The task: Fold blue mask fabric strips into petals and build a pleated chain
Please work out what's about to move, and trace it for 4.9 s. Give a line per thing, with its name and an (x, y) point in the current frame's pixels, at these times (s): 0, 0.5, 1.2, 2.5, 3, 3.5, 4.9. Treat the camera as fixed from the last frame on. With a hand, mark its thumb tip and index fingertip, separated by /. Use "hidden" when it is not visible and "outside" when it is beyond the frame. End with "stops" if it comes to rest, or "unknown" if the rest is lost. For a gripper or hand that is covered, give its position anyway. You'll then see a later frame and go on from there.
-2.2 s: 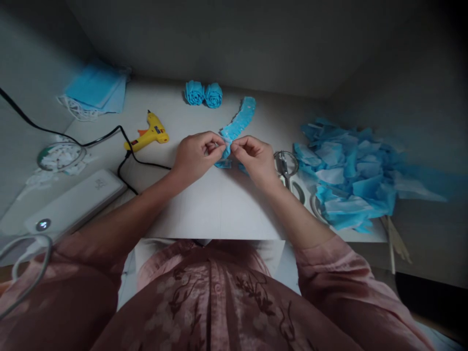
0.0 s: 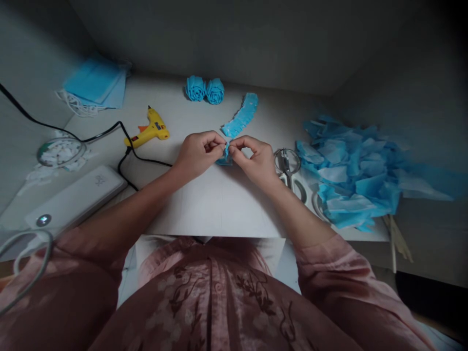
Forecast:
blue fabric petal: (227, 150) (230, 142) (225, 144) (223, 140) (227, 138) hidden (257, 120)
white tape backing strip: hidden (232, 135) (226, 138) (237, 113) hidden hidden hidden
left hand: (219, 147)/(224, 150) (215, 133)/(221, 136) (224, 143)/(222, 145) (217, 138)/(214, 143) (220, 135)/(217, 140) unknown
right hand: (231, 149)/(229, 153) (239, 138)/(239, 143) (232, 145)/(229, 148) (239, 114)/(235, 122) outside/(21, 147) (216, 110)/(207, 98) (260, 119)/(262, 125)

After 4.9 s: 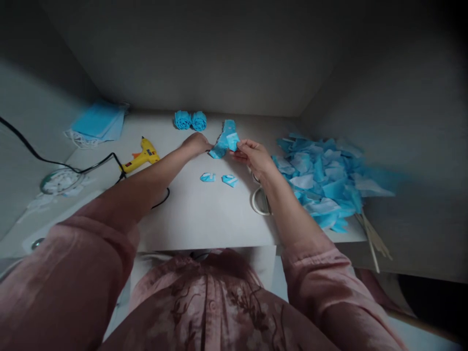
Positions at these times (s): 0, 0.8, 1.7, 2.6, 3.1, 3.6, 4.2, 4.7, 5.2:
blue fabric petal: (232, 142) (232, 144) (218, 150) (220, 152) (221, 153) (219, 154) (221, 157) (217, 165) (217, 164)
pleated blue petal chain: (225, 137) (223, 137) (214, 137) (215, 138) (216, 138) (217, 141) (217, 143) (218, 150) (219, 148)
left hand: (214, 149)/(207, 148) (211, 149)/(210, 148) (211, 146)/(209, 148) (215, 148)/(212, 149) (214, 145)/(215, 144) (216, 150)/(216, 141) (217, 153)/(217, 139) (204, 147)/(202, 136) (202, 145)/(198, 133)
right hand: (234, 141)/(237, 146) (235, 143)/(235, 141) (223, 152)/(225, 152) (227, 151)/(230, 145) (227, 153)/(229, 145) (224, 146)/(227, 140) (225, 152)/(227, 141) (224, 162)/(224, 145) unknown

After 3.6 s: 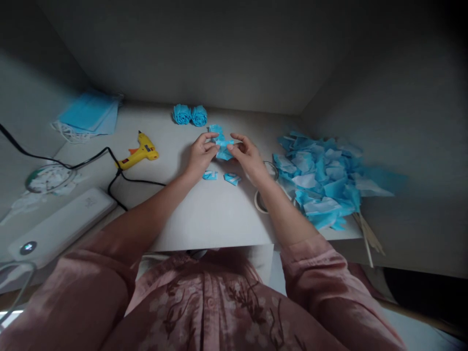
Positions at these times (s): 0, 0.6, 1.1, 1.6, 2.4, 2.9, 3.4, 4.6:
blue fabric petal: (224, 152) (226, 155) (221, 163) (221, 162) (221, 159) (221, 159) (221, 159) hidden
blue fabric petal: (209, 175) (209, 175) (209, 175) (209, 175) (209, 175) (209, 175) (209, 175) (214, 151)
left hand: (219, 147)/(218, 137) (219, 150)/(219, 136) (205, 143)/(203, 132) (203, 141)/(200, 129) (203, 142)/(201, 129) (202, 142)/(201, 134) (201, 142)/(201, 134) (216, 158)/(208, 163)
right hand: (228, 144)/(230, 137) (228, 150)/(229, 138) (227, 159)/(226, 142) unknown

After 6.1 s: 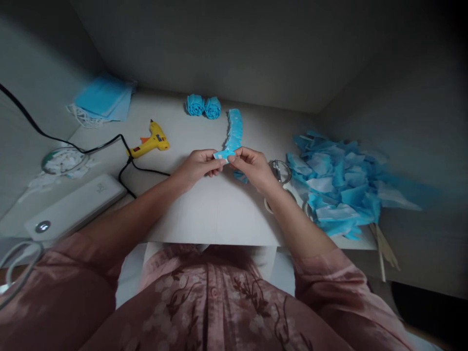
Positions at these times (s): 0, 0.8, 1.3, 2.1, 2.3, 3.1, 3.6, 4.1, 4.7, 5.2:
blue fabric petal: (223, 156) (225, 149) (225, 151) (225, 155) (226, 155) (234, 146) (232, 145) (232, 146) (230, 146) (234, 154)
white tape backing strip: hidden (223, 149) hidden hidden hidden (163, 115) hidden hidden hidden hidden
left hand: (228, 162)/(222, 166) (215, 145)/(211, 147) (222, 158)/(221, 159) (219, 162)/(221, 162) (218, 161)/(220, 163) (156, 125)/(157, 120) unknown
right hand: (227, 157)/(234, 164) (230, 154)/(233, 160) (227, 158)/(229, 164) (228, 162)/(226, 166) (229, 162)/(226, 166) (241, 148)/(244, 155) (239, 148)/(241, 155) (238, 149)/(238, 156) (238, 148)/(235, 155) (231, 156)/(235, 160)

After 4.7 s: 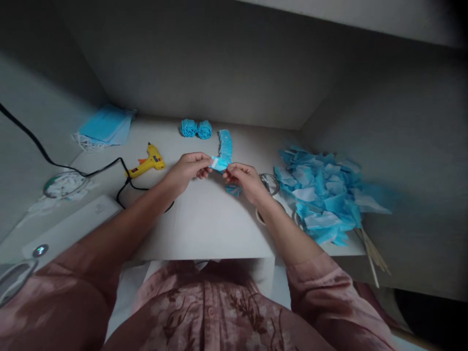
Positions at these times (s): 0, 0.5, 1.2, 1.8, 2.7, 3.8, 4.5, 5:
left hand: (216, 162)/(211, 167) (221, 171)/(216, 176) (219, 169)/(214, 175) (216, 172)/(218, 173) (214, 174)/(217, 178) (214, 171)/(212, 174) (213, 169)/(212, 173) (209, 163)/(209, 166)
right hand: (227, 166)/(225, 172) (221, 173)/(225, 176) stops

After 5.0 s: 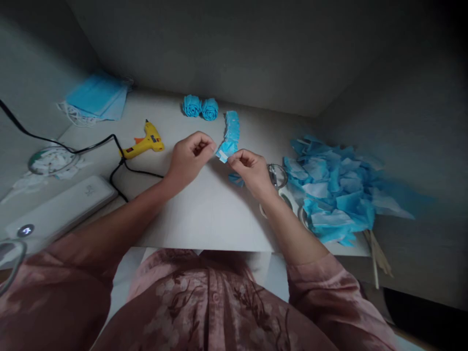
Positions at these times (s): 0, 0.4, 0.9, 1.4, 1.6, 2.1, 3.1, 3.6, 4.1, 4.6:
blue fabric petal: (226, 151) (227, 152) (226, 159) stops
left hand: (213, 147)/(213, 150) (219, 159)/(221, 157) (217, 162)/(221, 163) (216, 161)/(219, 167) (218, 160)/(221, 166) (218, 159)/(220, 166) (218, 161)/(221, 165) (221, 160)/(223, 164) (220, 160)/(223, 164) (216, 164)/(218, 169)

